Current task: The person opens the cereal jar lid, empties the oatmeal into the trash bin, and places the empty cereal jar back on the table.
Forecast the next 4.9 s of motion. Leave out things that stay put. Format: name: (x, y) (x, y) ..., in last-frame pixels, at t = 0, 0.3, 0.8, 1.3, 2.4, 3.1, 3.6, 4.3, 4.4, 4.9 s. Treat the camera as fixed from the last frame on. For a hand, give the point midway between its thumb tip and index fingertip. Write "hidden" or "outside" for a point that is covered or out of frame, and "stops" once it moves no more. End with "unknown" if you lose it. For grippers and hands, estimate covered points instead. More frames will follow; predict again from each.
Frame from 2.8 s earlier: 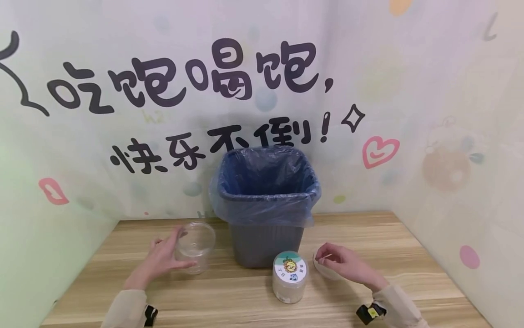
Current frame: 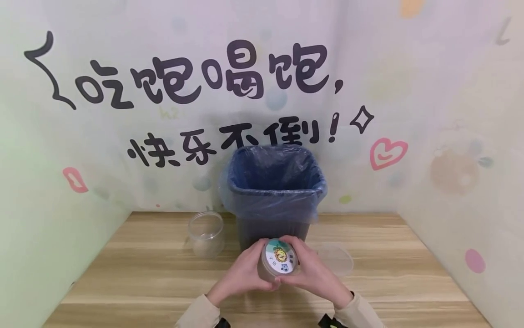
clear plastic oatmeal jar: (274, 264) (275, 263) (270, 268) (270, 267) (239, 268) (225, 265) (218, 265) (213, 263) (213, 263) (218, 257)
round jar lid with cartoon label: (280, 256) (283, 256) (279, 265) (281, 262) (314, 273) stops
left hand: (277, 263) (277, 262) (271, 266) (272, 269) (241, 266) (226, 262) (220, 262) (214, 261) (214, 261) (217, 256)
right hand: (277, 258) (278, 254) (275, 266) (273, 256) (305, 273) (304, 268) (317, 215) (312, 163) (311, 165) (312, 167)

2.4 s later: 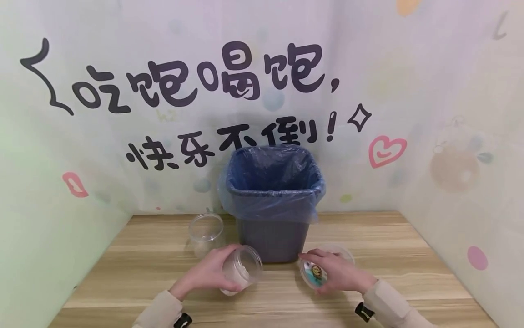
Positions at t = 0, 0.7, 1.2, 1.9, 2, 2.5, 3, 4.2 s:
clear plastic oatmeal jar: (240, 270) (225, 266) (219, 267) (213, 265) (213, 265) (218, 259) (212, 250) (201, 178)
left hand: (242, 268) (226, 263) (220, 263) (215, 263) (215, 263) (217, 257) (212, 249) (201, 177)
right hand: (306, 273) (305, 268) (317, 214) (310, 162) (310, 164) stops

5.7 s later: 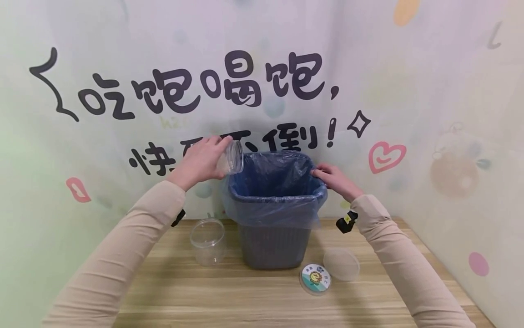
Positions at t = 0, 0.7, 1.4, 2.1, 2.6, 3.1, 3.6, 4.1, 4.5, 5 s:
clear plastic oatmeal jar: (227, 158) (228, 157) (234, 156) (235, 156) (236, 157) (234, 156) (234, 155) (235, 155) stops
left hand: (227, 157) (231, 156) (235, 158) (238, 159) (238, 159) (235, 156) (234, 155) (235, 155) (235, 154) (238, 150)

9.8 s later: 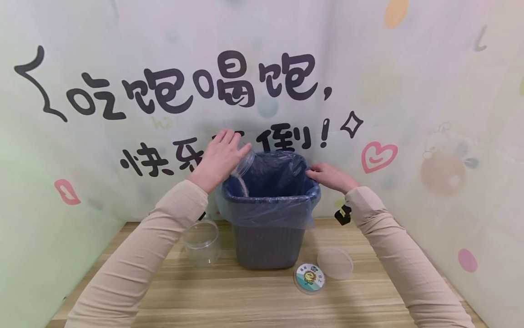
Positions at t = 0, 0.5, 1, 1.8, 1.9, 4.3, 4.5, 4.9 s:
clear plastic oatmeal jar: (238, 159) (241, 159) (241, 159) (237, 150) (237, 152) (254, 152) (246, 153) (231, 154)
left hand: (238, 152) (242, 149) (241, 150) (238, 141) (239, 142) (254, 143) unknown

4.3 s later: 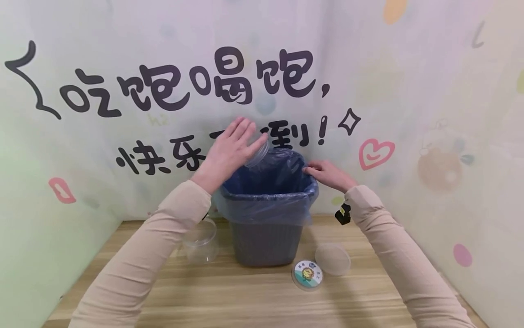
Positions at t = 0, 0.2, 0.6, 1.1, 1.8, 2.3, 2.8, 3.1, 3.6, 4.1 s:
clear plastic oatmeal jar: (252, 149) (244, 150) (229, 152) (201, 153) (192, 197) (199, 226) (215, 247) (220, 259) (222, 266) (223, 265)
right hand: (303, 171) (304, 172) (304, 172) (309, 167) (318, 170) (320, 176) (321, 188) (322, 198) (319, 216) (325, 218)

